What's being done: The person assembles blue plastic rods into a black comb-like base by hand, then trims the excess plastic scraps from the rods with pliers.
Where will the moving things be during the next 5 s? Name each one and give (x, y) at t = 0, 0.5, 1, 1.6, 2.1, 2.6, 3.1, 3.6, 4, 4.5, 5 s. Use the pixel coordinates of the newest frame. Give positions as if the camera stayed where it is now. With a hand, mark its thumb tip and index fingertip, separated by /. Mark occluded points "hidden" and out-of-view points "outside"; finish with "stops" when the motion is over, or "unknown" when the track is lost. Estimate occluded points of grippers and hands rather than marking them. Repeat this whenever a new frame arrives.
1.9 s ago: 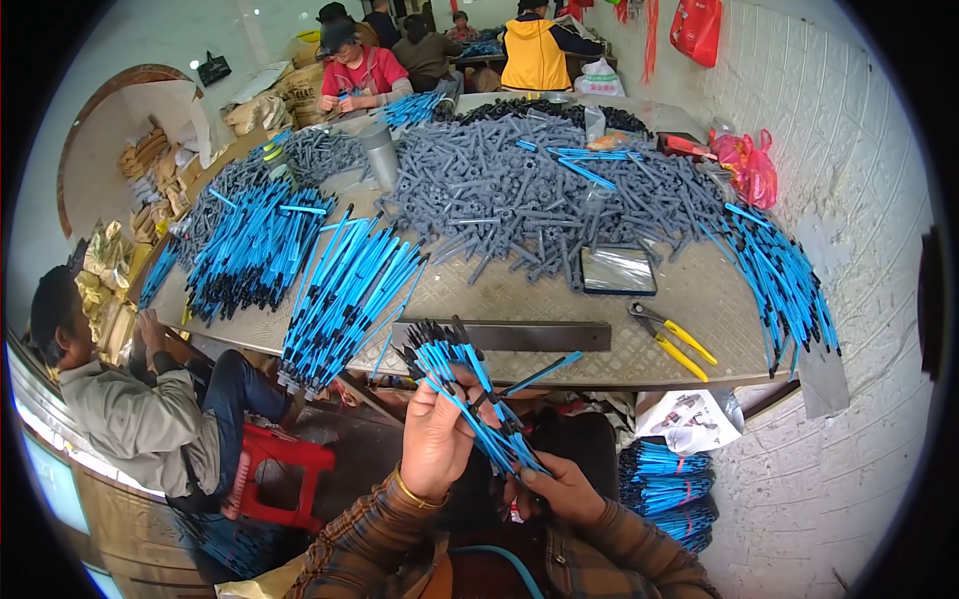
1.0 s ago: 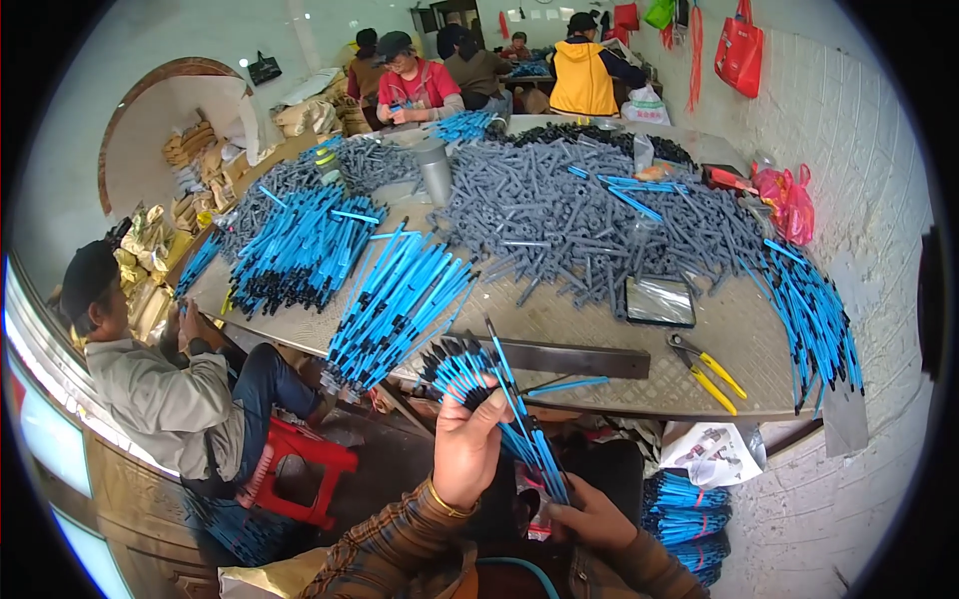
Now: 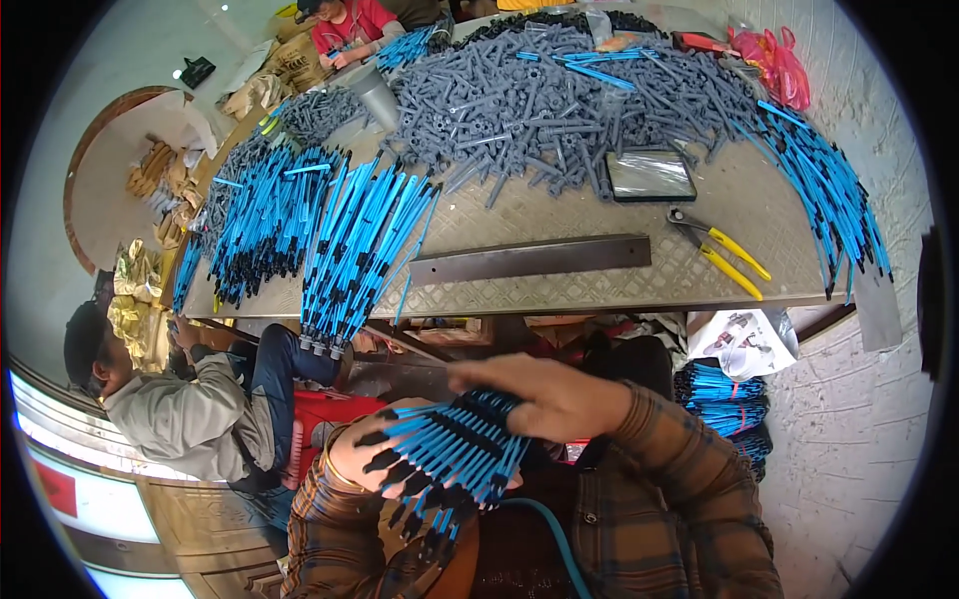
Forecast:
bundle of blue rods with black ends: (450, 449) (462, 465) (472, 471) (403, 450) (438, 423) (498, 323) (496, 309) (487, 304) (486, 307) (487, 306) (496, 313)
thin metal wire: hidden hidden hidden hidden hidden hidden hidden hidden (493, 271) (495, 272) (502, 296)
left hand: (460, 437)/(498, 455) (464, 442)/(499, 486) (467, 472)/(502, 493) (450, 472)/(498, 468) (420, 474)/(466, 437) (514, 369)/(532, 336) (513, 347)/(530, 330) (503, 317)/(515, 297) (506, 323)/(515, 303) (505, 324)/(513, 304) (515, 330)/(527, 311)
right hand: (515, 434)/(469, 362) (502, 459)/(468, 392) (521, 464)/(463, 401) (542, 483)/(502, 410) (536, 364)/(470, 349) (644, 178)/(648, 173) (642, 180)/(646, 176) (580, 209)/(581, 210) (539, 281)/(514, 264) (538, 283)/(511, 262) (530, 290)/(503, 275)

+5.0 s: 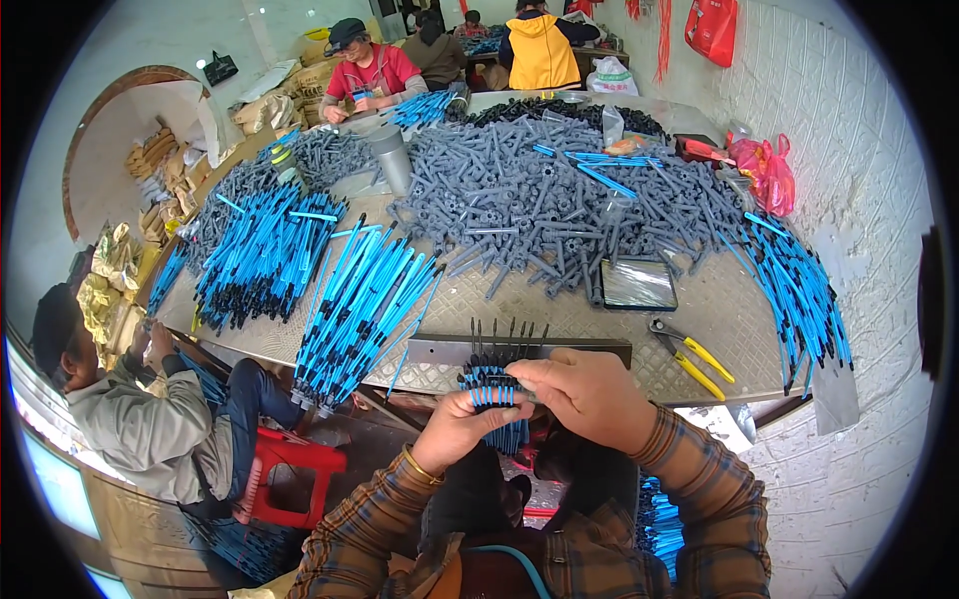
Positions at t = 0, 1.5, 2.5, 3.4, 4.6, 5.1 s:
thin metal wire: (512, 388) hidden hidden (493, 388) (506, 402) (501, 402)
left hand: (512, 414)/(524, 399) (516, 415)/(524, 405) (506, 412)/(517, 403) (507, 419)/(519, 409) (513, 427)/(527, 419) (514, 430)/(528, 421)
right hand: (538, 386)/(516, 370) (499, 388)/(513, 370) (625, 282)/(630, 281) (555, 384)/(538, 372) (543, 396)/(529, 377) (537, 397)/(521, 376)

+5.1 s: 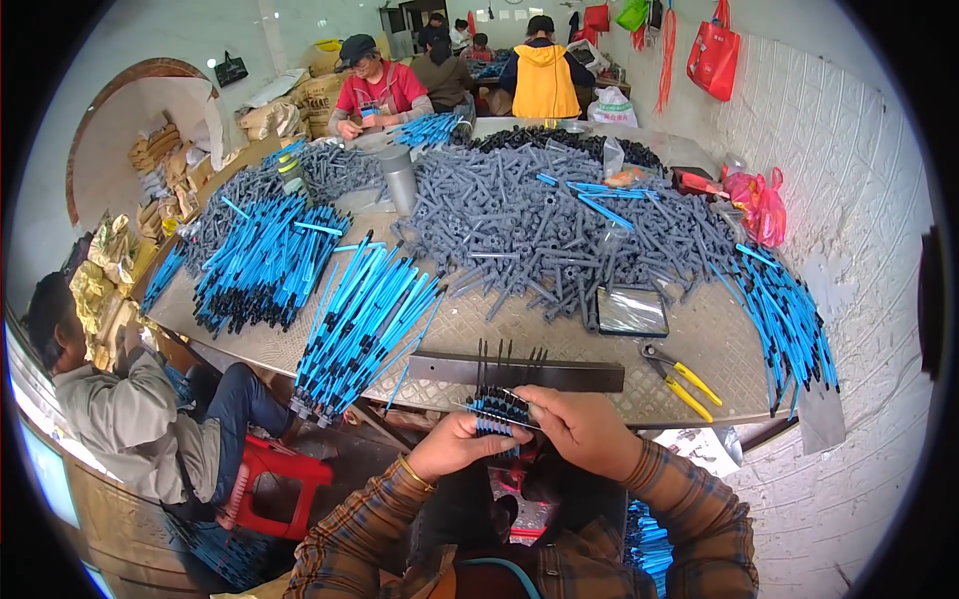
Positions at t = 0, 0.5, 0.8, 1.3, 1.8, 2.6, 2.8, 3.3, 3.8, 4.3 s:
right hand: (536, 413)/(521, 393) (540, 411)/(528, 386) (535, 408)/(520, 379) (530, 405)/(516, 385) (525, 402)/(514, 390) (513, 401)/(508, 387) (511, 404)/(506, 388) (510, 403)/(498, 390) (510, 413)/(490, 398) (507, 413)/(494, 403)

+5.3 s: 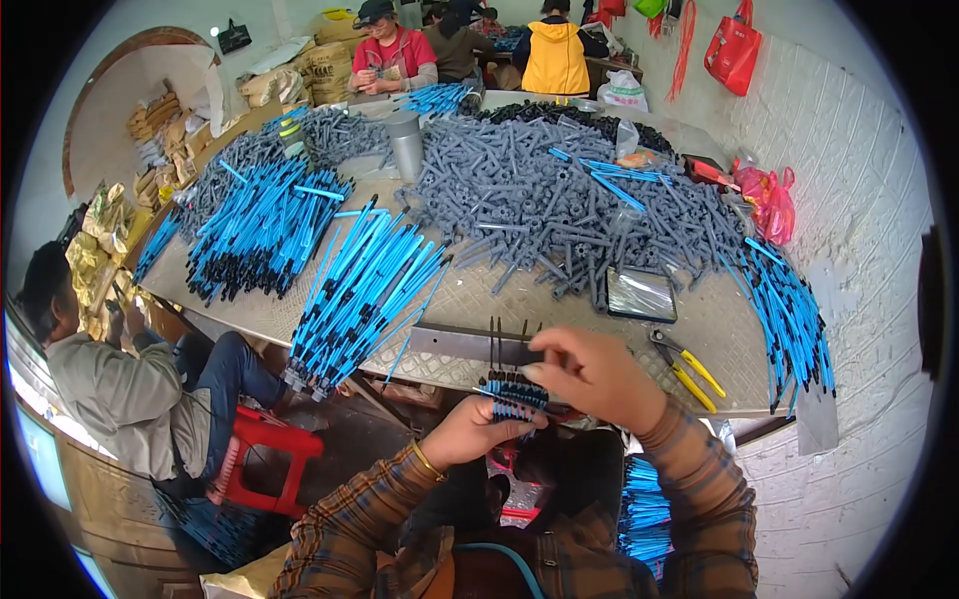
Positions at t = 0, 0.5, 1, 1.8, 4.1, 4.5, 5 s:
bundle of blue rods with black ends: (511, 400) (517, 398) (510, 394) (511, 394) (503, 391) (493, 387) (486, 385)
thin metal wire: (512, 380) (529, 367) (518, 374) (503, 383) hidden hidden (471, 351)
left hand: (528, 428)/(542, 419) (528, 426)/(543, 419) (523, 425)/(539, 419) (521, 421)/(537, 413) (516, 420)/(530, 413) (506, 418)/(518, 410) (500, 416)/(512, 408)
right hand: (537, 376)/(545, 367) (562, 372)/(567, 364) (639, 294)/(640, 290) (634, 320)/(630, 311) (564, 339)/(548, 326) (548, 335)/(533, 325) (539, 334)/(525, 325)

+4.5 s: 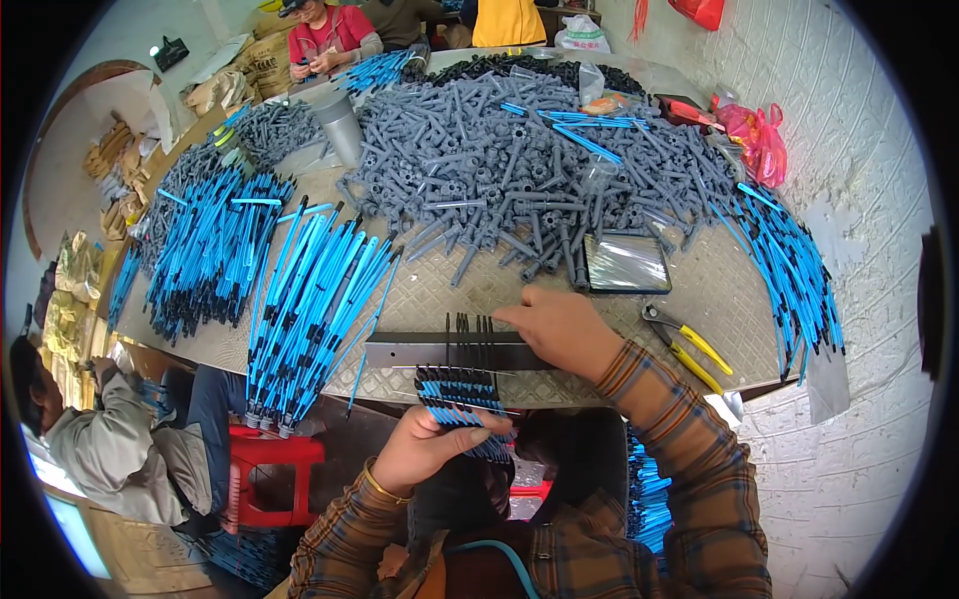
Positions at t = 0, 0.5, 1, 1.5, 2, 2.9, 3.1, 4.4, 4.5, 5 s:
bundle of blue rods with black ends: (463, 403) (454, 401) (452, 403) (446, 408) (448, 404) (464, 449) (476, 510) (478, 474) stops
thin metal wire: hidden hidden (445, 396) (432, 381) (434, 377) hidden hidden hidden hidden hidden
thin metal wire: hidden (432, 365) (441, 364) (420, 357) (433, 356) hidden hidden (488, 445) (485, 437) (471, 429)
left hand: (482, 436)/(495, 425) (474, 435)/(487, 424) (461, 431)/(479, 421) (447, 434)/(466, 429) (453, 433)/(473, 426) (462, 490)/(485, 485) (460, 556)/(477, 548) (483, 493)/(488, 468) (456, 484)/(450, 459) (423, 444)/(426, 437)
right hand: (522, 325)/(504, 316) (511, 326)/(495, 317) (504, 322)/(488, 315) (483, 322)/(469, 313) (468, 321)/(468, 315) (519, 389)/(501, 375) (536, 454)/(519, 444) (463, 496)/(464, 483) (460, 491)/(460, 482) (453, 484)/(451, 479)

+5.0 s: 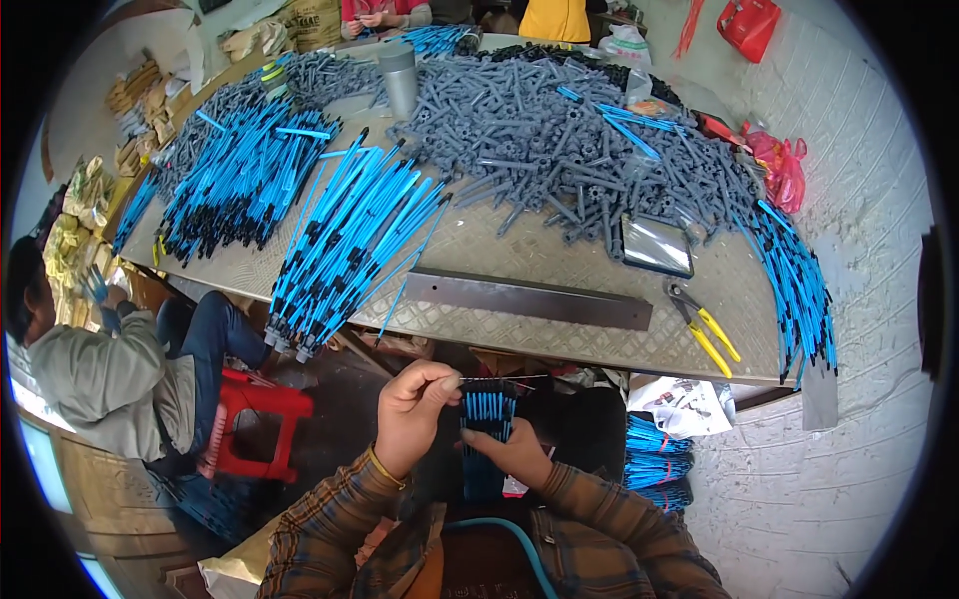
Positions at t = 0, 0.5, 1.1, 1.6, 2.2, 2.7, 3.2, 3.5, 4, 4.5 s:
gray plastic tube: hidden hidden hidden (502, 253) (462, 358) (453, 379) (454, 373) (456, 378) (463, 379) (469, 381)
left hand: (453, 383)/(456, 377) (465, 327)/(466, 308) (534, 146)/(525, 141) (505, 247)/(505, 233) (450, 339)/(463, 323) (446, 366)/(460, 359) (460, 400)/(471, 365) (458, 403)/(475, 368) (464, 408)/(475, 372) (472, 405)/(480, 366)
right hand: (467, 436)/(464, 432) (475, 429)/(470, 431) (489, 426)/(482, 427) (479, 439)/(471, 438) (479, 439)/(476, 433) (465, 440)/(460, 439) (462, 443)/(458, 436) (466, 440)/(461, 434) (472, 429)/(461, 437) (479, 430)/(462, 439)

